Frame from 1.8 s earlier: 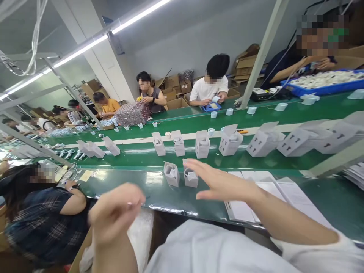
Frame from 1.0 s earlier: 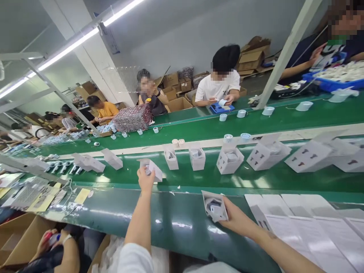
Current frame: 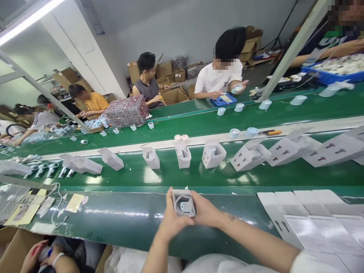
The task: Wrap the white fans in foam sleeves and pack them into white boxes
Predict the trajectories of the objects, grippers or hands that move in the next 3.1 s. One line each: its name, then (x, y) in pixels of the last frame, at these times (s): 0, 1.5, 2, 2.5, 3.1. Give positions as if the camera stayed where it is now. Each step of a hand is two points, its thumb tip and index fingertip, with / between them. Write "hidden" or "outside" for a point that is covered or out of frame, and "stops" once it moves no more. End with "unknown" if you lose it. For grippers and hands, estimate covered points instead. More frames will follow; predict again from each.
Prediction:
open white box with fan: (184, 204) (160, 155) stops
flattened white box: (113, 159) (117, 161) (103, 163) (174, 164) outside
left hand: (188, 216)/(168, 187) (111, 161)/(111, 164) (98, 165)/(99, 165) (161, 156)/(159, 149) outside

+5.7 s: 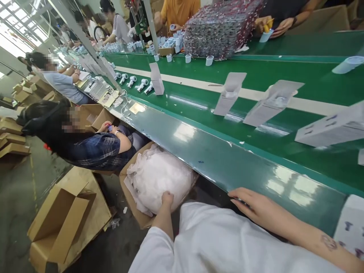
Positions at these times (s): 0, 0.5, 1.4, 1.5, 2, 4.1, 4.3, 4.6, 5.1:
white foam sleeves: (168, 188) (170, 175) (234, 169) (236, 170) (291, 215) (218, 188) (207, 183) (206, 179) (194, 186)
left hand: (175, 193)/(170, 193) (173, 170)/(171, 168) (231, 191)/(213, 171) (224, 184)/(212, 178) (247, 196)/(257, 199) (220, 192)/(209, 183) (201, 193)/(198, 191) (159, 173)/(154, 166) (161, 173)/(161, 172)
right hand: (233, 201)/(227, 199) (201, 160)/(197, 158) (254, 163)/(244, 161) (261, 166)/(251, 164) (291, 218)/(257, 190) (225, 162)/(224, 167) (209, 168)/(210, 167) (206, 165)/(202, 162) (195, 179)/(190, 180)

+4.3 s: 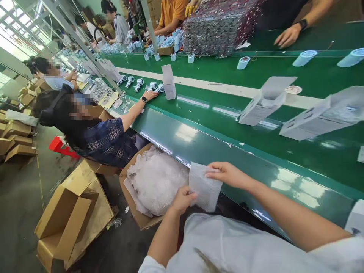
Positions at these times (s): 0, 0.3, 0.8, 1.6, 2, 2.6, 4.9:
white foam sleeves: (204, 187) (203, 183) (190, 189) (222, 212) (222, 225) (191, 195) (179, 195)
left hand: (198, 196)/(195, 194) (158, 175)/(153, 168) (160, 175)/(160, 173) (206, 195)/(200, 190) (209, 206)/(211, 205) (160, 165)/(158, 167) (148, 173)/(148, 172)
right hand: (206, 172)/(207, 171) (203, 168)/(199, 165) (192, 183)/(186, 184) (221, 199)/(218, 202) (221, 205)/(220, 210) (185, 184)/(180, 187) (182, 186)/(176, 191)

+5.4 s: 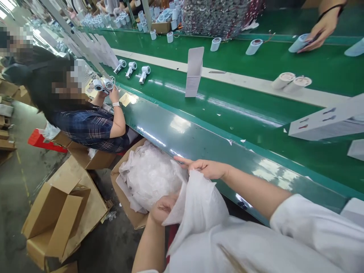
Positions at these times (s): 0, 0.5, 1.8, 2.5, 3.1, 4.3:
white foam sleeves: (196, 201) (197, 194) (206, 196) (254, 226) (217, 230) (183, 209)
left hand: (174, 218)/(174, 217) (154, 164)/(152, 164) (165, 173)/(178, 172) (220, 202)/(231, 198) (166, 163)/(165, 165) (159, 179)/(160, 172)
right hand: (195, 179)/(195, 179) (193, 173)/(184, 169) (225, 181)/(214, 178) (275, 225)/(260, 230) (227, 218)/(211, 215) (193, 199)/(188, 200)

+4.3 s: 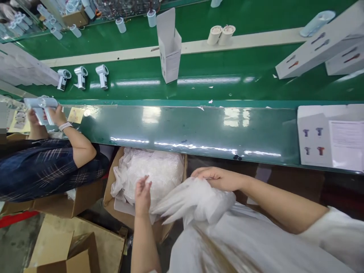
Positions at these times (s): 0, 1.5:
left hand: (157, 183)/(154, 175) (189, 191)/(190, 187)

